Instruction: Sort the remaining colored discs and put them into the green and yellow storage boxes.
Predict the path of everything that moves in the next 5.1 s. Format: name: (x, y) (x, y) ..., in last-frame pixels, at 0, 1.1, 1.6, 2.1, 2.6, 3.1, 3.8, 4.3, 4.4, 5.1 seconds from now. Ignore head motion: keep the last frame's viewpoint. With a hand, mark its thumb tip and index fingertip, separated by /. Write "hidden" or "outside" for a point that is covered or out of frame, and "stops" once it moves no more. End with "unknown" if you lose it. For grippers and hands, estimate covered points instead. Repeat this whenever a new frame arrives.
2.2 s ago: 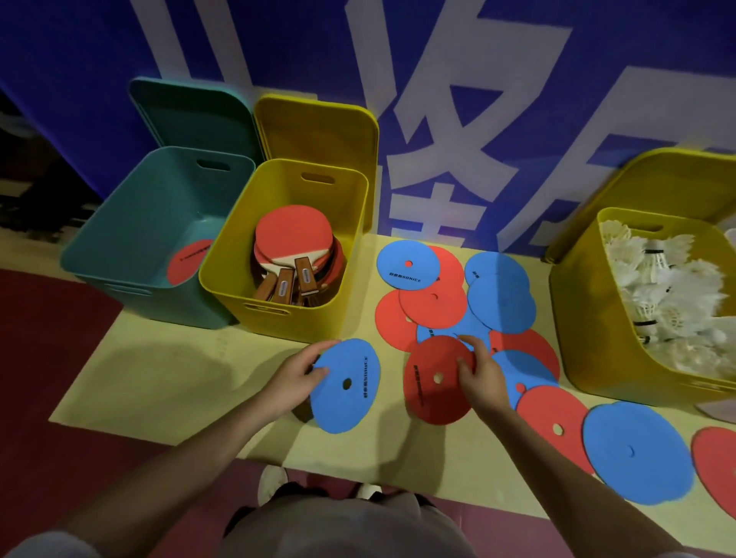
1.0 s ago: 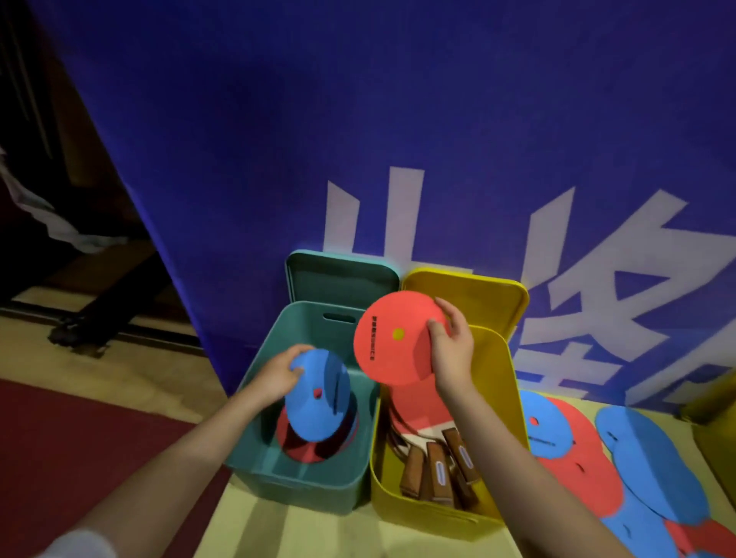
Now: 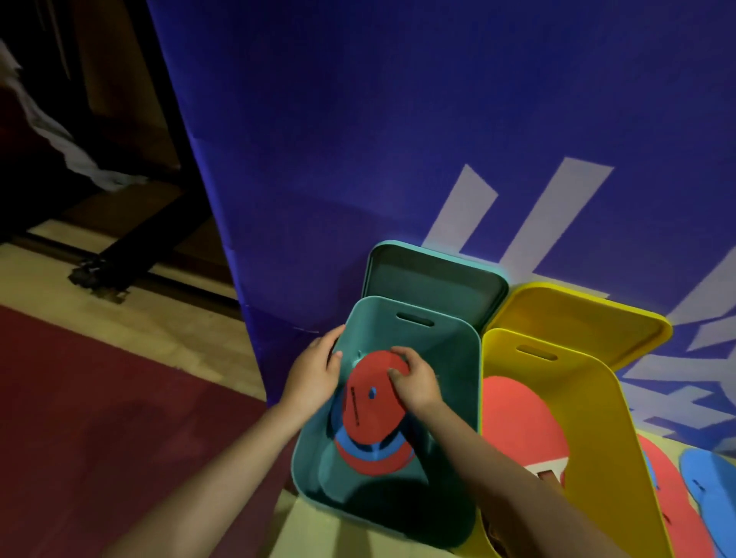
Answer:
red flat disc: (374, 396) (382, 442) stops
blue flat disc: outside outside outside outside outside outside outside (536, 483) (465, 454) (380, 419)
red flat disc: outside outside outside outside outside outside outside (655, 500) (611, 490) (511, 418)
left hand: (337, 354)/(341, 327) (398, 372)/(400, 354) (690, 539)/(713, 524) outside outside outside (684, 477)/(715, 456) (468, 412)/(486, 386) (411, 398)/(424, 366) (363, 392)/(369, 375)
right hand: (389, 371)/(389, 352) (453, 384)/(449, 363) outside outside outside outside outside (690, 484)/(696, 454) (650, 473)/(656, 444) (543, 399)/(552, 376)

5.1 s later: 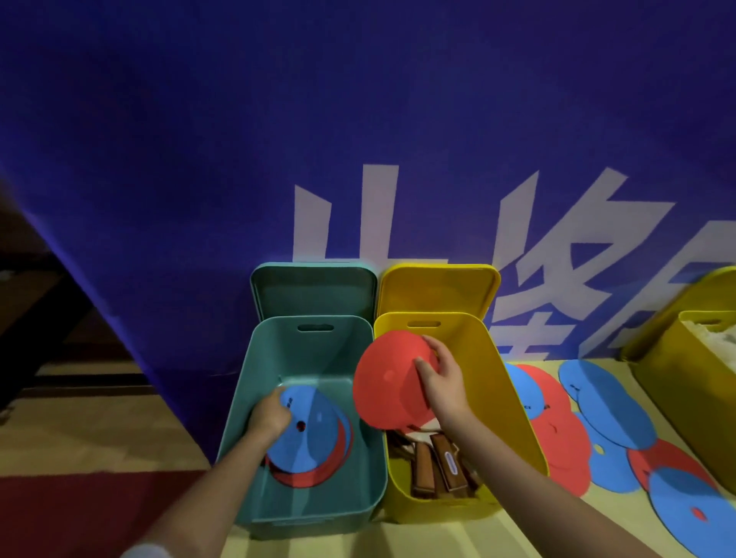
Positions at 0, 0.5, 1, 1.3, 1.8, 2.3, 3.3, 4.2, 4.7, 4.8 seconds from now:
blue flat disc: (301, 427) (264, 430) (264, 430) (264, 430) (264, 430) hidden hidden hidden hidden hidden
red flat disc: (392, 379) (307, 390) (300, 425) (299, 438) (310, 445) stops
red flat disc: (560, 437) (560, 437) (560, 437) (560, 437) (560, 437) (560, 437) (559, 427) (573, 443) (551, 391) (515, 388)
blue flat disc: (697, 513) (697, 513) (697, 513) (697, 513) (697, 513) (697, 513) (683, 515) (684, 486) (633, 401) (605, 400)
left hand: (282, 409)/(287, 393) (250, 371)/(245, 346) (238, 380)/(243, 360) (237, 378)/(242, 359) (305, 380)/(309, 356) (566, 412)/(579, 396) (555, 429)/(537, 429) (554, 430)/(543, 403) (515, 372)/(512, 341) (475, 371)/(475, 340)
right hand: (418, 356)/(421, 335) (317, 368)/(311, 348) (306, 417)/(311, 388) (308, 419)/(314, 397) (359, 369)/(354, 354) (613, 438)/(611, 426) (683, 501)/(681, 462) (691, 465)/(677, 437) (656, 386)/(662, 364) (631, 384)/(635, 361)

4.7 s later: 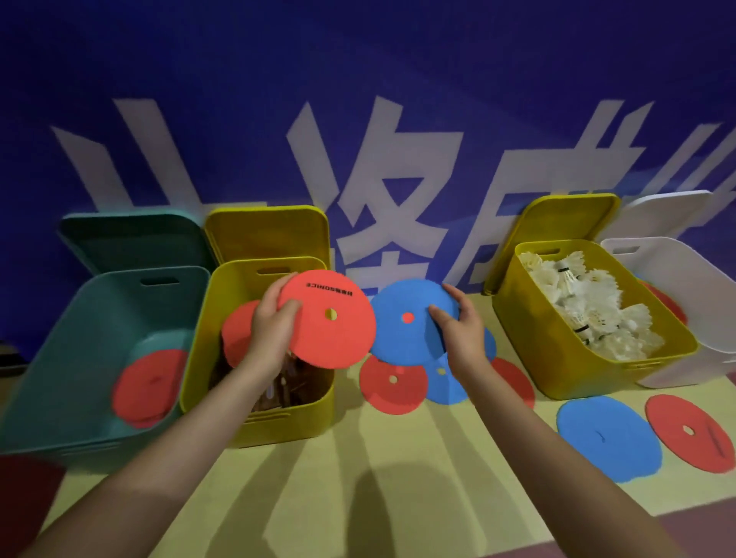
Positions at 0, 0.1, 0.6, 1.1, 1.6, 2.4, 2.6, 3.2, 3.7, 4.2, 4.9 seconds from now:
red flat disc: (330, 316) (289, 315) (110, 339) (144, 375) (146, 410) (146, 410) (146, 410) (146, 410) (146, 410) hidden hidden
blue flat disc: (408, 320) (381, 319) (230, 323) (184, 312) (135, 323) (152, 381) (147, 379) stops
left hand: (296, 302)/(297, 274) (251, 302)/(253, 274) (70, 331)/(71, 305) (113, 365)/(118, 347) (75, 313)/(83, 294) (49, 337)/(58, 318) (44, 336)/(55, 318) (187, 305)/(197, 294) (389, 328)/(394, 317) (386, 337)/(376, 322) (379, 330)/(362, 317)
right hand: (431, 305)/(440, 286) (403, 305)/(413, 285) (248, 304)/(259, 284) (201, 289)/(208, 270) (150, 299)/(151, 277) (162, 371)/(181, 351) (165, 360)/(180, 346) (280, 311)/(272, 301) (460, 380)/(461, 368) (479, 354)/(484, 342) (464, 339)/(475, 325)

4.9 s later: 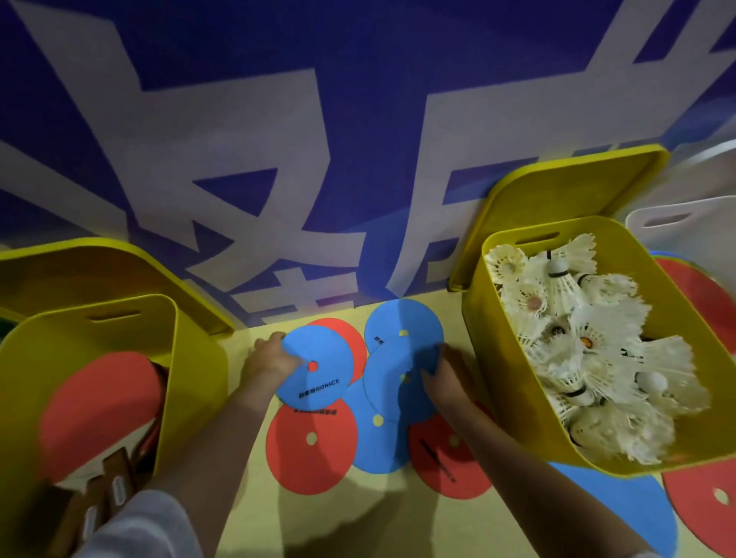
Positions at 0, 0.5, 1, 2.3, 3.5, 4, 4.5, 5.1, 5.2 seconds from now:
small blue flat disc: (313, 367) (271, 377) (0, 397) outside hidden hidden hidden hidden hidden
blue flat disc: (404, 379) (358, 395) (31, 449) outside outside outside stops
left hand: (304, 359)/(284, 338) (256, 352)/(255, 324) outside outside outside outside (126, 470)/(153, 432) (312, 441)/(318, 421) (310, 436)/(302, 412)
right hand: (418, 367)/(436, 341) (392, 376)/(391, 340) (130, 394)/(125, 351) outside (5, 447)/(33, 405) outside (313, 422)/(329, 388) (446, 443)/(462, 411) (438, 437)/(456, 399)

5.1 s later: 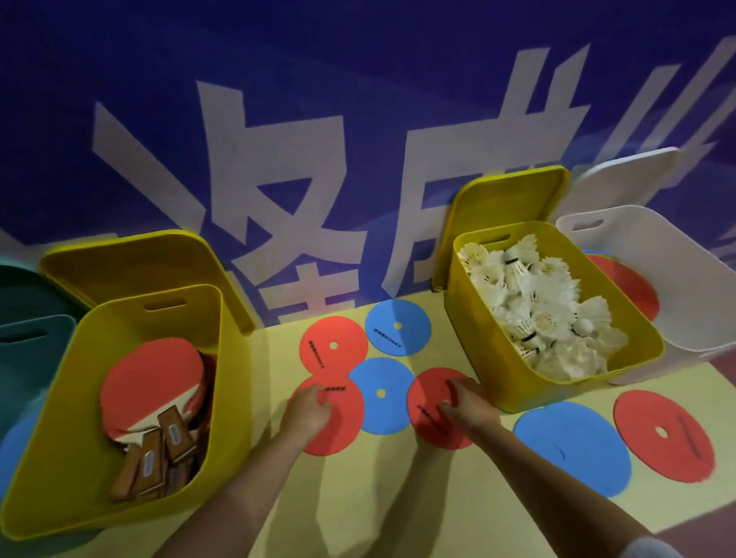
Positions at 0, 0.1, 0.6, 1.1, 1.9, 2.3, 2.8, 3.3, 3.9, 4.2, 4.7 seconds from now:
red flat disc: (329, 412) (329, 412) (334, 415) (317, 374) outside outside outside outside hidden hidden hidden
red flat disc: (444, 407) (444, 407) (442, 415) (400, 389) (87, 383) (48, 396) outside outside (13, 467) (11, 473) (11, 473)
left hand: (328, 406)/(331, 394) (325, 404)/(317, 389) (336, 412)/(302, 387) (293, 356)/(299, 331) outside outside/(10, 398) outside outside outside outside (83, 387)/(103, 369)
right hand: (439, 403)/(450, 381) (432, 398)/(445, 371) (433, 398)/(444, 368) (420, 363)/(414, 350) (135, 351)/(144, 328) (99, 357)/(104, 338) (40, 349)/(43, 328) (11, 408)/(12, 397) (45, 447)/(66, 409) outside (167, 382)/(174, 357)

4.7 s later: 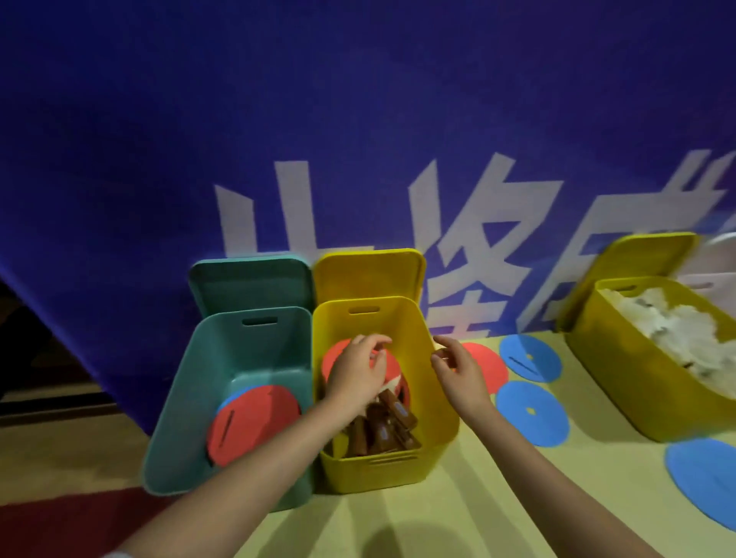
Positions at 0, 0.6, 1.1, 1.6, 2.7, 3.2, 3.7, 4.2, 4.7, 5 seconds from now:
small red flat disc: (483, 367) (483, 367) (483, 367) (482, 365) (496, 323) (305, 352) (253, 399) (211, 417) (211, 417) hidden
blue flat disc: (531, 412) (531, 412) (531, 412) (529, 411) (538, 368) (406, 362) (333, 353) (269, 362) (244, 421) (248, 428)
left hand: (382, 349)/(391, 339) (508, 366)/(511, 358) (475, 377)/(460, 367) (477, 366)/(454, 347) (447, 321)/(442, 291) (263, 347)/(260, 314) (233, 396)/(238, 364) (232, 350)/(225, 337) (184, 367)/(184, 345) (182, 369)/(184, 347)
right hand: (433, 355)/(432, 338) (575, 416)/(569, 404) (555, 405)/(556, 393) (528, 405)/(538, 384) (560, 366)/(563, 345) (432, 353)/(437, 331) (360, 341)/(365, 320) (286, 346)/(282, 319) (264, 404)/(263, 379) (264, 404)/(269, 388)

